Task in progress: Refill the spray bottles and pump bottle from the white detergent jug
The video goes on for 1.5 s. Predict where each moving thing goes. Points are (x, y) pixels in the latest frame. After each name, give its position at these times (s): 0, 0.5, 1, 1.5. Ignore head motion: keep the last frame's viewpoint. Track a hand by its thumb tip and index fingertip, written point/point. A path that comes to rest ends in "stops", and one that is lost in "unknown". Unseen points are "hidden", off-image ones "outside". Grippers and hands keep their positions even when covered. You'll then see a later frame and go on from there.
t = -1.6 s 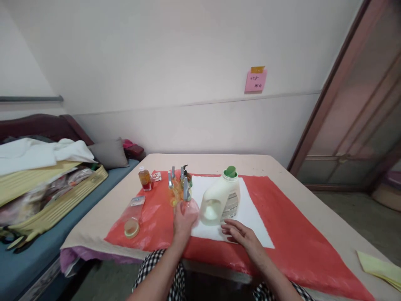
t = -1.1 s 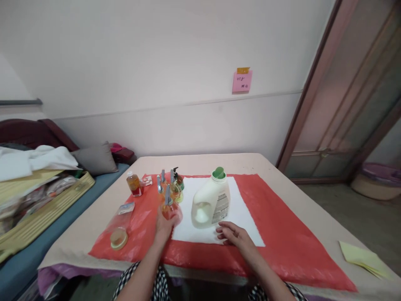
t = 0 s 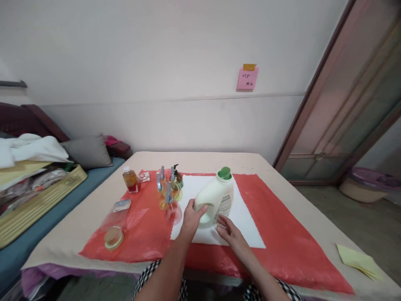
white detergent jug with green spout: (215, 199) (215, 201) (215, 191) (228, 189)
left hand: (206, 206)/(200, 201) (211, 213)/(206, 206) (217, 206)/(212, 201) (232, 207)/(231, 207)
right hand: (218, 226)/(218, 216) (218, 233)/(219, 224) (220, 227)/(224, 212) (228, 223)/(229, 210)

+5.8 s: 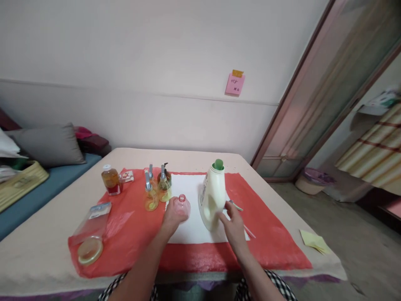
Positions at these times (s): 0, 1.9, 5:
white detergent jug with green spout: (213, 196) (231, 214) (226, 210)
left hand: (185, 216)/(177, 199) (200, 203)/(210, 205) (195, 203)/(208, 205)
right hand: (220, 210)/(223, 203) (226, 215)/(230, 198) (222, 209)/(221, 197)

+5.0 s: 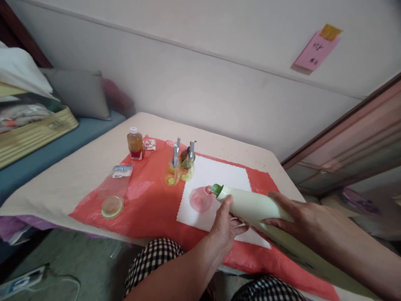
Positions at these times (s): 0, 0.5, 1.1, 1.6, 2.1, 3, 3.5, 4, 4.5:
right hand: (268, 217)/(267, 201) (268, 220)/(267, 202) (269, 219)/(267, 199) (270, 218)/(268, 199) (268, 221)/(269, 202) (271, 220)/(271, 202) (271, 222)/(272, 206) stops

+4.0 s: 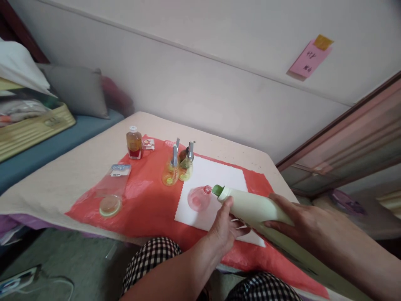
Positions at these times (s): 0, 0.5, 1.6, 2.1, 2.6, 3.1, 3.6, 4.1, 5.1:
white detergent jug with green spout: (270, 220) (271, 220) (271, 221) (270, 220) (270, 220) (270, 221) (267, 227) (240, 173) (234, 169)
left hand: (229, 197)/(241, 205) (229, 197)/(241, 205) (229, 198)/(242, 206) (228, 197)/(241, 206) (228, 198)/(241, 206) (228, 197)/(241, 206) (233, 199)/(235, 200) (212, 184)/(212, 187) unknown
right hand: (265, 221)/(268, 206) (268, 220)/(268, 205) (267, 220)/(268, 205) (266, 221)/(268, 205) (264, 223)/(268, 207) (264, 221)/(267, 205) (275, 226)/(283, 227) (244, 174)/(246, 177) (258, 198)/(259, 199)

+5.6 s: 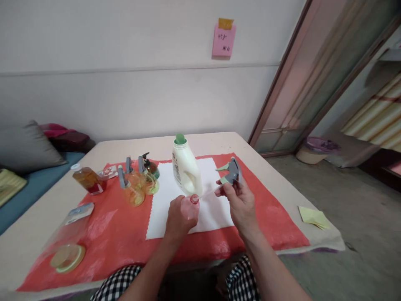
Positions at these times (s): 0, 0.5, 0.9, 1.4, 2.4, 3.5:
pink translucent spray bottle: (190, 208) (197, 206) (196, 206) (197, 204) (200, 202) (211, 204)
grey trigger spray head of the pink bottle: (231, 172) (205, 186) (208, 186) (207, 183) (229, 174) (237, 173)
left hand: (194, 211)/(187, 199) (200, 219)/(191, 194) (197, 213)/(190, 193) (202, 213)/(193, 192) (213, 217)/(194, 195) (211, 211)/(203, 197)
right hand: (226, 182)/(224, 179) (202, 199)/(198, 189) (199, 197)/(202, 187) (200, 192)/(201, 184) (223, 180)/(218, 179) (230, 180)/(221, 181)

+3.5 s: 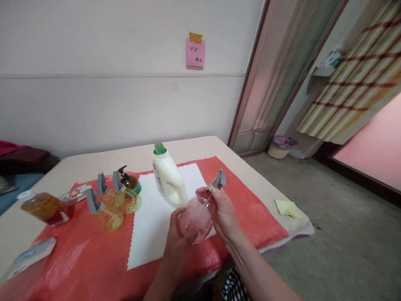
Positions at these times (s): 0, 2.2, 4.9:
pink translucent spray bottle: (195, 217) (203, 171) (203, 171)
grey trigger spray head of the pink bottle: (218, 181) (209, 155) (209, 155)
yellow translucent spray bottle: (110, 218) hidden (151, 221)
grey trigger spray head of the yellow bottle: (93, 201) hidden (197, 194)
right hand: (212, 188)/(204, 189) (180, 209)/(181, 206) (198, 196)/(202, 191)

